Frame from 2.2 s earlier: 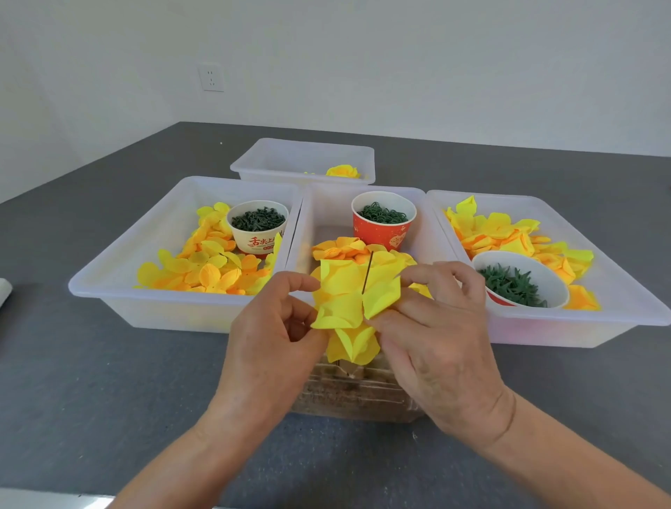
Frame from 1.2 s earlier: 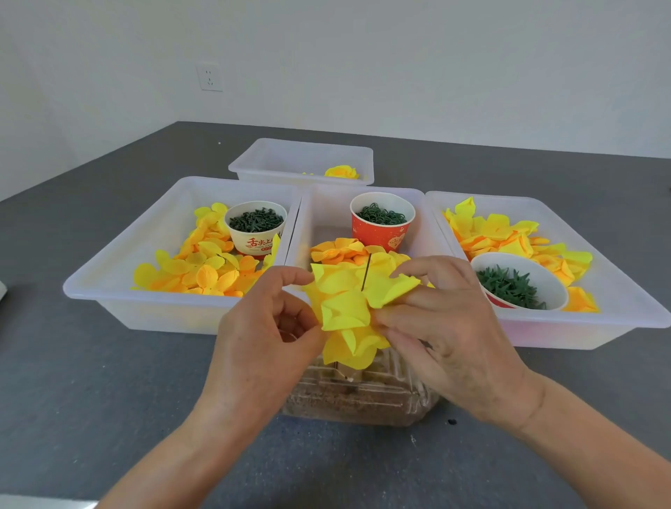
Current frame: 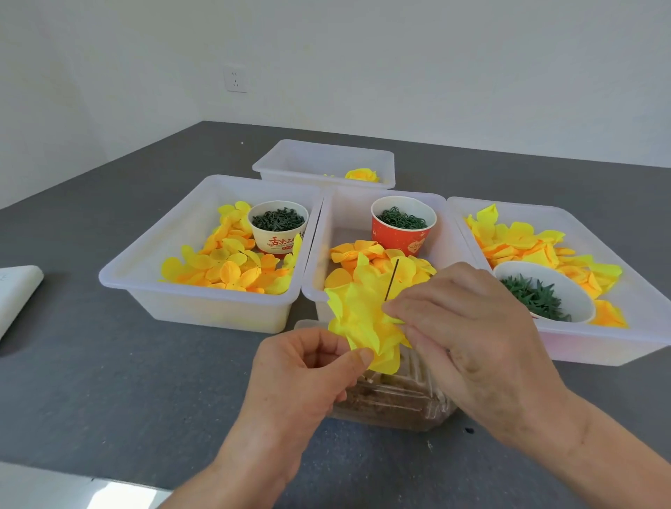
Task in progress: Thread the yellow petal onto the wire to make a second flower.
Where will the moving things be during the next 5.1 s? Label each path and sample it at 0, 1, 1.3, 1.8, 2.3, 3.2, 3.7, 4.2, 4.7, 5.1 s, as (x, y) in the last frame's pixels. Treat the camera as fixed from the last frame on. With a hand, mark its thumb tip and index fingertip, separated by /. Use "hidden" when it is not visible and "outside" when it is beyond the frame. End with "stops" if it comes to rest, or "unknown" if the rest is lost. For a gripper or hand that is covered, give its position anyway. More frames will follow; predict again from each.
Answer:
yellow fabric flower: (373, 317) (374, 317) (374, 318) (389, 321) (382, 335) (381, 338) (378, 338) (380, 338) (385, 338) (403, 336)
left hand: (372, 352)/(364, 370) (321, 320)/(327, 313) (297, 282)/(362, 251) (347, 303)/(367, 308) (377, 309)/(384, 302) (390, 322)/(385, 312) (385, 324)/(389, 310) (386, 328)/(387, 319) (404, 327)/(402, 315) (428, 316)/(409, 301)
right hand: (402, 309)/(388, 303) (415, 330)/(391, 320) (418, 333)/(386, 320) (401, 272)/(391, 303) (372, 317)/(374, 303) (373, 319)/(377, 315) (371, 317)/(373, 315) (374, 316)/(374, 311) (395, 300)/(390, 298) (484, 262)/(487, 260)

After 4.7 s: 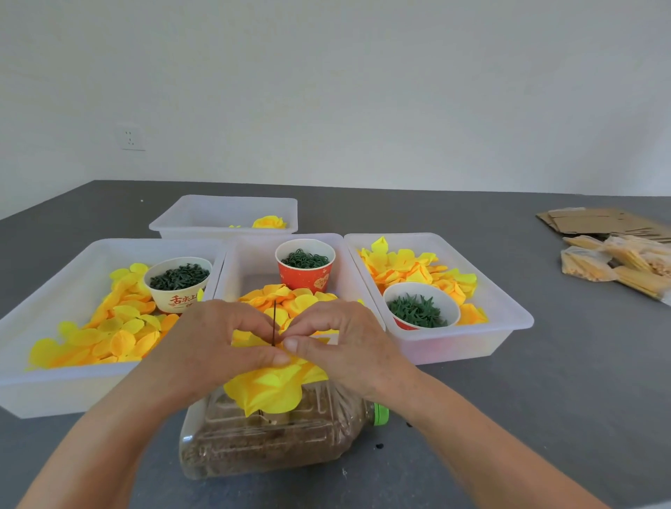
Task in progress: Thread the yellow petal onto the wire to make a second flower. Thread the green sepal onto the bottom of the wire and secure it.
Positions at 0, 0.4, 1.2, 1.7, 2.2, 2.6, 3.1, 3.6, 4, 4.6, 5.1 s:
green star-shaped sepal: hidden hidden hidden hidden hidden (414, 284) (349, 256) (283, 272) (275, 272) (309, 291) (297, 338)
left hand: (292, 361)/(289, 350) (300, 347)/(290, 336) (262, 341)/(295, 318) (265, 333)/(298, 316) (267, 332)/(296, 320) (262, 323)/(289, 312) (237, 270)/(247, 258) (279, 273)/(280, 259) (269, 273)/(268, 260) (288, 353)/(274, 326) (294, 393)/(272, 338)
right hand: (283, 338)/(277, 337) (357, 290)/(356, 288) (412, 304)/(405, 297) (416, 288)/(415, 295) (423, 296)/(417, 293) (424, 282)/(417, 284) (353, 260)/(351, 259) (284, 271)/(278, 266) (276, 290)/(270, 262) (317, 303)/(308, 286) (301, 353)/(295, 336)

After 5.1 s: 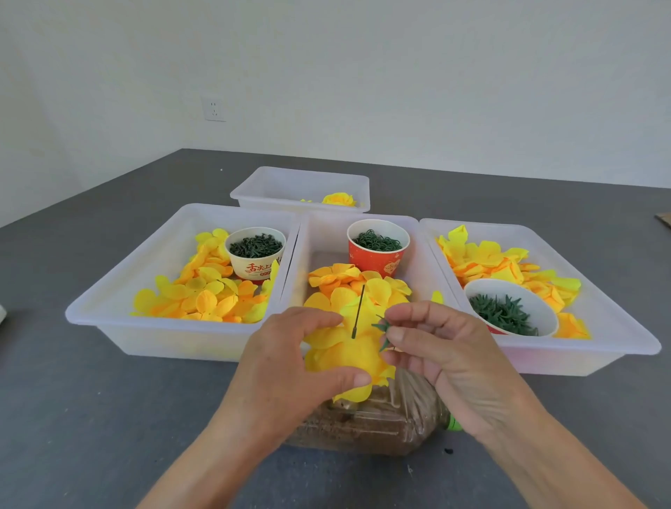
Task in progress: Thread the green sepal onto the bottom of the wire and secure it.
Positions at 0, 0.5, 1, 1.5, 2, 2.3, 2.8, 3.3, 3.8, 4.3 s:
green star-shaped sepal: (385, 329) (379, 270) (359, 287) (365, 288) (360, 301) (359, 314) (352, 331) stops
left hand: (381, 387)/(356, 323) (378, 362)/(357, 304) (364, 272)/(368, 280) (360, 273)/(365, 291) (357, 287)/(355, 302) (355, 303)/(355, 313) (349, 317)/(347, 326) (354, 323)/(350, 330) (349, 334)/(348, 337) (349, 339)/(347, 343)
right hand: (390, 345)/(382, 325) (387, 287)/(385, 259) (359, 295)/(356, 273) (366, 287)/(364, 273) (359, 300)/(358, 291) (360, 313)/(352, 301) (348, 335)/(343, 322) (352, 341)/(351, 322) (351, 340)/(350, 332) (349, 345)/(348, 332)

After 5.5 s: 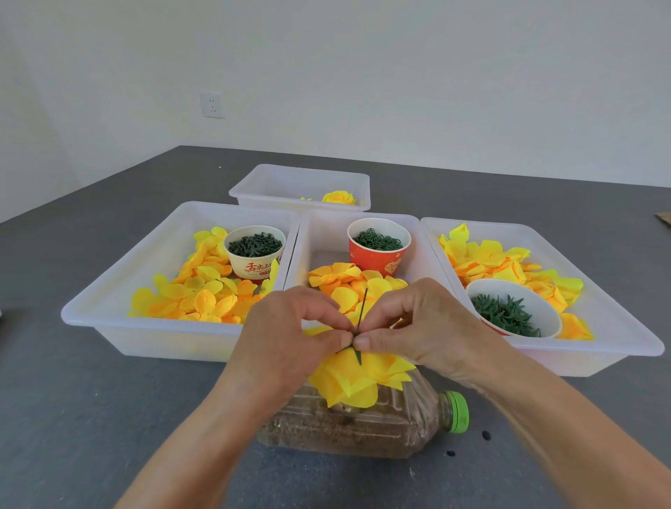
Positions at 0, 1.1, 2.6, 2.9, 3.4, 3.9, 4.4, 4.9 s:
left hand: (353, 334)/(359, 328) (345, 348)/(354, 335) (349, 343)/(359, 345) (347, 343)/(356, 336) (348, 342)/(355, 335) (348, 350)/(356, 339) (358, 345)/(356, 333) (356, 353)/(354, 346)
right hand: (348, 346)/(350, 343) (358, 355)/(351, 339) (353, 342)/(354, 348) (352, 344)/(343, 338) (342, 347)/(349, 346) (345, 348)/(353, 350) (349, 346)/(349, 346) (353, 344)/(357, 350)

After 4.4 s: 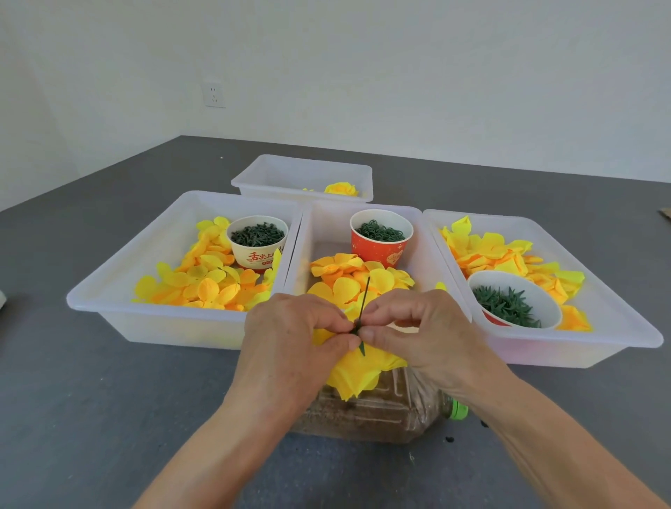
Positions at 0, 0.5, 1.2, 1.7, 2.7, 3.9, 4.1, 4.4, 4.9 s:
left hand: (361, 333)/(359, 321) (359, 341)/(357, 334) (348, 333)/(358, 322) (300, 340)/(300, 301) (349, 328)/(358, 316) (346, 335)/(360, 327) (350, 331)/(359, 326) (349, 337)/(361, 329) (366, 347)/(355, 344)

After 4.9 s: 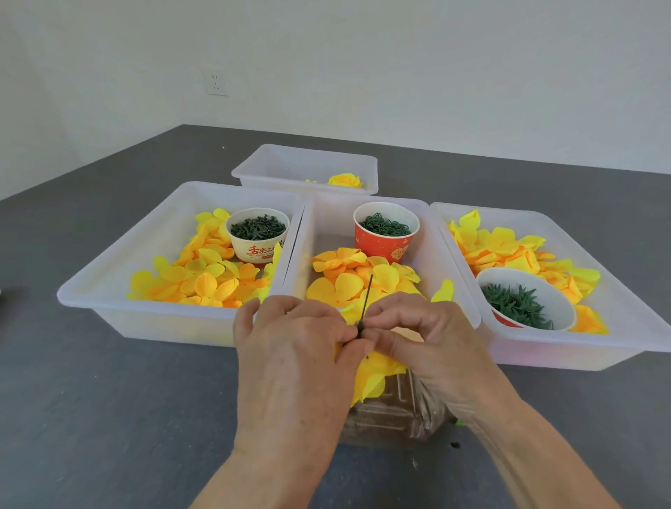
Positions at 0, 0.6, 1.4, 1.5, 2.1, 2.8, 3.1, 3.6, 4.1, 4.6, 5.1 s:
yellow fabric flower: (372, 367) (372, 360) (356, 353) (349, 355) (348, 349) (355, 333) (356, 325) (355, 314) (365, 258) (372, 250) (396, 230)
green star-shaped sepal: (360, 330) (360, 327) (354, 334) (354, 337) (357, 332) (362, 315) (367, 307) (365, 296) (392, 245) (396, 237) hidden
left hand: (369, 350)/(358, 347) (356, 331)/(351, 340) (323, 332)/(331, 311) (283, 354)/(285, 331) (353, 375)/(338, 357) (369, 365)/(360, 350) (367, 368)/(362, 356) (366, 372)/(354, 344) (366, 378)/(347, 363) stops
right hand: (363, 338)/(357, 336) (352, 335)/(358, 337) (348, 330)/(358, 336) (346, 329)/(360, 339) (351, 323)/(362, 333) (357, 302)/(367, 314) (362, 294)/(369, 307) (363, 282)/(370, 295) (387, 227)/(391, 238) (395, 224)/(395, 232) (414, 212)/(415, 213)

